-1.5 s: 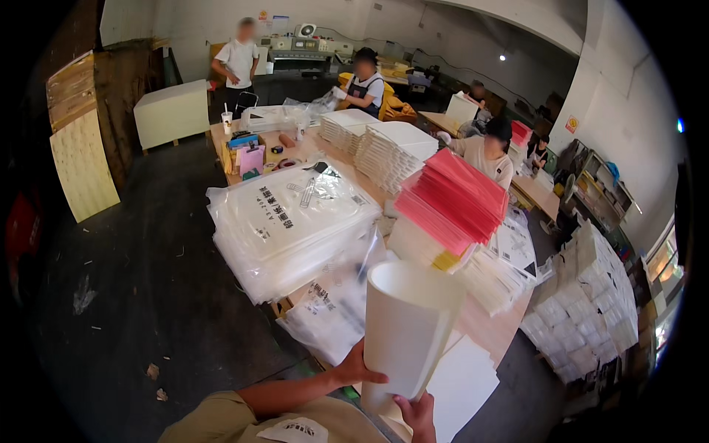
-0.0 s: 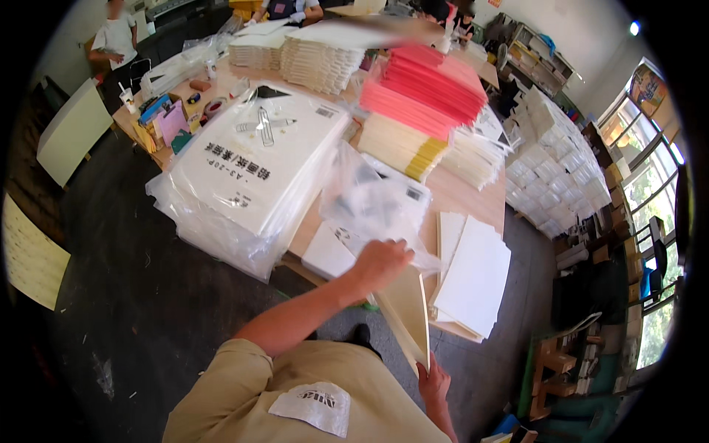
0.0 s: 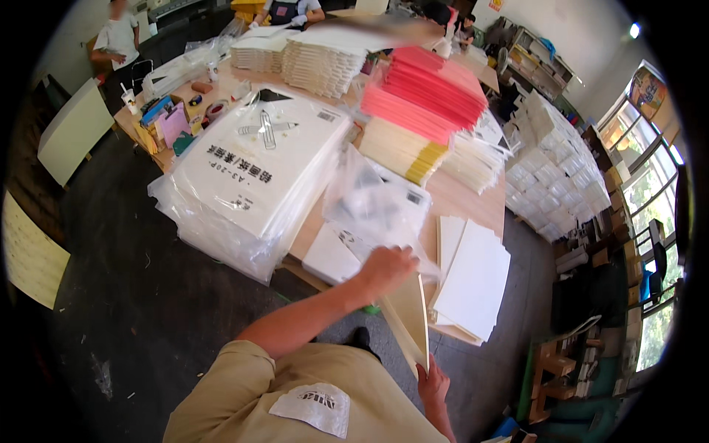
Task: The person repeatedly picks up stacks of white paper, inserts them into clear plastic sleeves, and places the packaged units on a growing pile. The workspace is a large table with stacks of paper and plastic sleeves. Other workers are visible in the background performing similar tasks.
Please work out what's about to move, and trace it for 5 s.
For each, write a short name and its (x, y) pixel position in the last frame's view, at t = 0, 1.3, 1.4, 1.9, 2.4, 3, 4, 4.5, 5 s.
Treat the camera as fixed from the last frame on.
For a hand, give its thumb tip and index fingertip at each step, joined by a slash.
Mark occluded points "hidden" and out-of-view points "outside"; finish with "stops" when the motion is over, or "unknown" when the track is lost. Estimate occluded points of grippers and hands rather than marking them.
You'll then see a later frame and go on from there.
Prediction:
white paper sheaf: (407, 317) (408, 276) (403, 272) (405, 281) (384, 277) (381, 279) (395, 275) (379, 268) (384, 259)
clear printed plastic sleeve: (374, 216) (409, 256) (404, 256) (401, 261) (387, 267) (384, 268) (398, 268) (384, 263) (389, 258)
left hand: (405, 269)/(405, 267) (382, 314)/(387, 303) (382, 310)/(384, 306) (385, 315)/(391, 310) (366, 306)/(356, 281) (348, 305)/(344, 295) (352, 307)/(343, 288) (333, 294)/(333, 295) (359, 318)/(339, 295)
right hand: (418, 369)/(431, 356) (408, 288)/(418, 275) (406, 297)/(412, 284) (401, 296)/(409, 285) (403, 294)/(413, 281) (396, 305)/(415, 286) (436, 303)/(433, 292) (430, 303)/(422, 304) (434, 301)/(431, 295)

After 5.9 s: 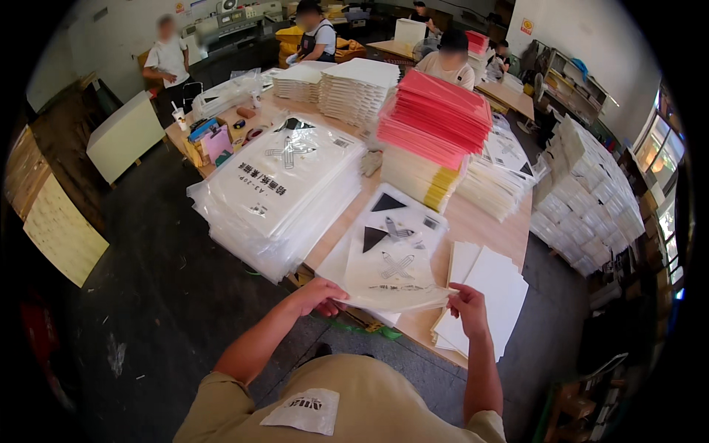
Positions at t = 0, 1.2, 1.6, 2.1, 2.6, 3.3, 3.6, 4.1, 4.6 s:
white paper sheaf: (392, 271) (426, 222) (455, 230) (444, 201) (263, 162) (285, 176) stops
clear printed plastic sleeve: (392, 268) (429, 213) (457, 218) (445, 185) (263, 162) (285, 176) stops
left hand: (344, 294)/(346, 299) (360, 171)/(348, 166) (374, 194)/(376, 193) (369, 98)/(372, 104) (193, 138)/(199, 140) (240, 174)/(235, 161) (237, 177)/(232, 165) (237, 175)/(237, 167) (239, 171)/(243, 170)
right hand: (452, 296)/(449, 287) (502, 162)/(503, 162) (523, 164)/(525, 161) (529, 114)/(525, 116) (306, 212)/(296, 205) (310, 201)/(337, 193) (305, 194)/(337, 187) (291, 198)/(329, 193) (295, 198)/(327, 200)

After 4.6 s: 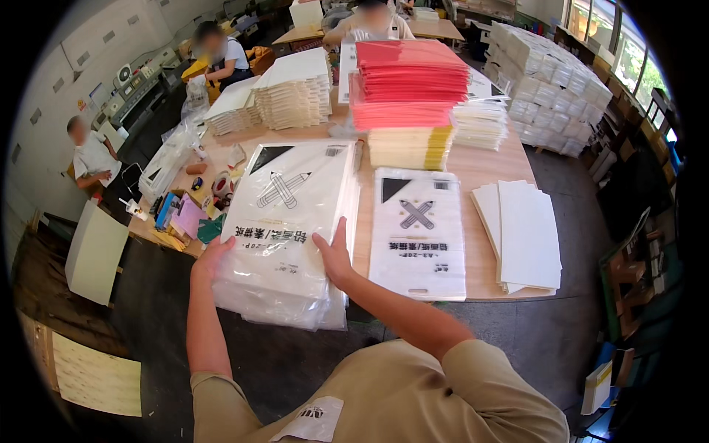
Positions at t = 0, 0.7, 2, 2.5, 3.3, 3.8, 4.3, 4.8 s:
white paper sheaf: (284, 213) (279, 208) (276, 202) (293, 227) (292, 225) (285, 221) (288, 218) (288, 224)
clear printed plastic sleeve: (282, 216) (278, 211) (276, 206) (292, 230) (291, 228) stops
pile of packaged paper: (290, 238) (290, 247) (294, 239) (305, 253) (304, 254) (295, 248) (299, 242) (296, 251)
left hand: (235, 239)/(236, 234) (226, 251)/(229, 253) (223, 286)/(225, 279) unknown
right hand: (314, 235)/(344, 218) (319, 214)/(340, 204) (352, 144)/(347, 154) (365, 159)/(354, 162) (363, 161)/(351, 164) (364, 154)/(350, 158) (361, 155)/(349, 156) (365, 158)/(355, 160)

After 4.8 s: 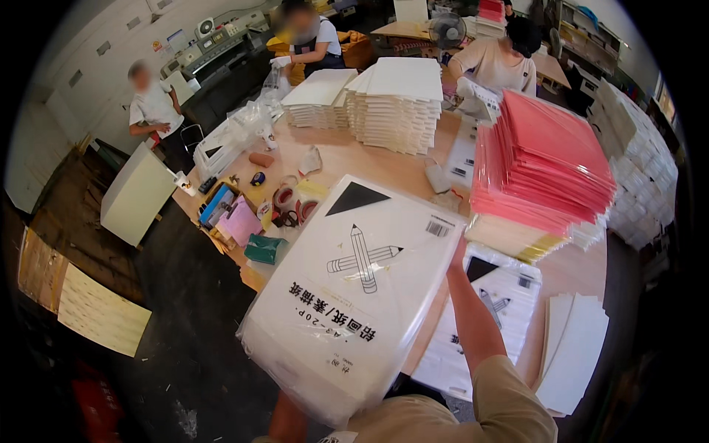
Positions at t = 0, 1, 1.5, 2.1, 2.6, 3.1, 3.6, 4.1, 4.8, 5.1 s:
clear printed plastic sleeve: (487, 316) (487, 316) (487, 316) (487, 316) (487, 316) (488, 328) (492, 333) (495, 342) (500, 348) (504, 372)
right hand: (456, 225)/(442, 220) (446, 204)/(436, 211) (482, 316)/(491, 300) (484, 371)/(484, 367) (482, 364)/(485, 363) (474, 370)/(476, 356) (475, 372)/(474, 360) (504, 383)/(498, 384) (529, 362)/(530, 364) (532, 370)/(537, 366)

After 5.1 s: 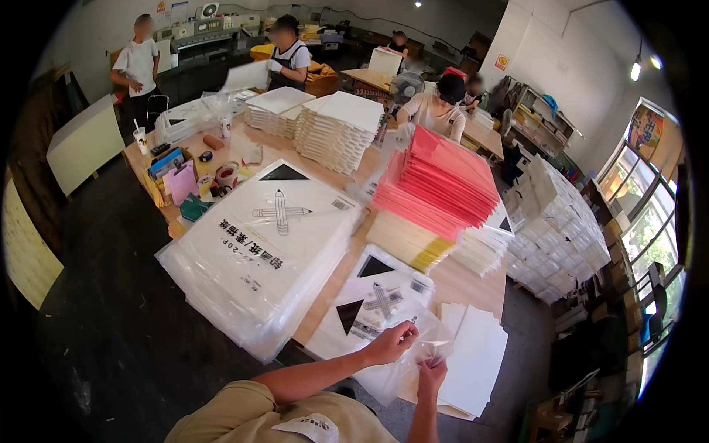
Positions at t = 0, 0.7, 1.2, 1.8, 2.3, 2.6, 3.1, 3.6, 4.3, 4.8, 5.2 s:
clear printed plastic sleeve: (393, 338) (397, 353) (398, 349) (375, 343) (378, 313) (379, 327) (361, 323) (385, 324) (366, 313) stops
left hand: (415, 338)/(413, 335) (402, 358)/(396, 355) (384, 345)/(383, 343) (341, 355)/(341, 354) (340, 352)/(341, 352) (357, 333)/(361, 330) (398, 355)/(407, 351) (433, 332)/(446, 327) (403, 397)/(424, 380) (406, 418)/(417, 401) (421, 413)/(421, 399)
right hand: (423, 359)/(429, 355) (427, 369)/(431, 354) (457, 355)/(457, 353) (435, 351)/(435, 353) (423, 361)/(415, 355) (432, 363)/(429, 348) (399, 379)/(416, 364) (433, 356)/(436, 348) (429, 394)/(442, 383) (422, 394)/(435, 381) (435, 388)/(438, 382)

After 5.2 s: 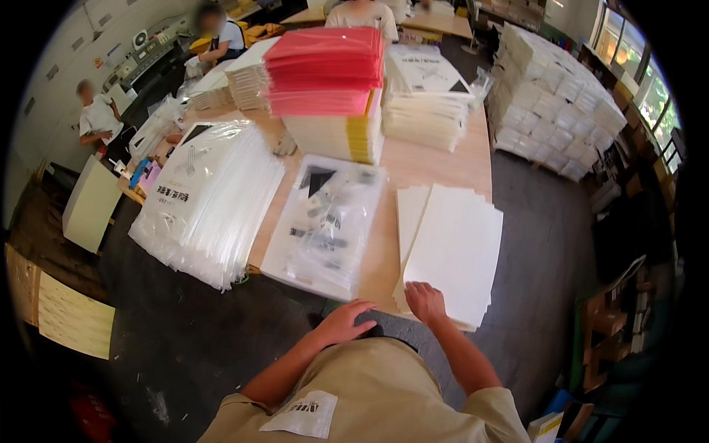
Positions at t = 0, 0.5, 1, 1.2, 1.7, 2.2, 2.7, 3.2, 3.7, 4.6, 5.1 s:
clear printed plastic sleeve: (330, 225) (330, 225) (330, 225) (330, 225) (330, 225) (330, 225) (330, 225) (330, 225) (330, 225) (330, 225) (347, 225)
white paper sheaf: (454, 253) (442, 265) (442, 270) (441, 273) (489, 219) (492, 224) (493, 223) (368, 210) (297, 246) (383, 312) (333, 333)
left hand: (374, 323)/(376, 305) (409, 279)/(414, 276) (400, 295)/(405, 279) (407, 292)/(412, 270) (440, 309)/(442, 267) (435, 315)/(430, 281) (418, 336)/(394, 293) (361, 316)/(331, 252) (287, 291)/(278, 246) (276, 274)/(262, 242) (319, 255)/(322, 250)
right hand: (408, 292)/(410, 284) (407, 316)/(406, 304) (491, 309)/(477, 311) (472, 304)/(465, 302) (497, 274)/(484, 250) (444, 308)/(459, 270) (441, 302)/(454, 265) (389, 305)/(396, 270) (330, 312)/(342, 287) (373, 374)/(382, 365) (351, 390)/(357, 380)

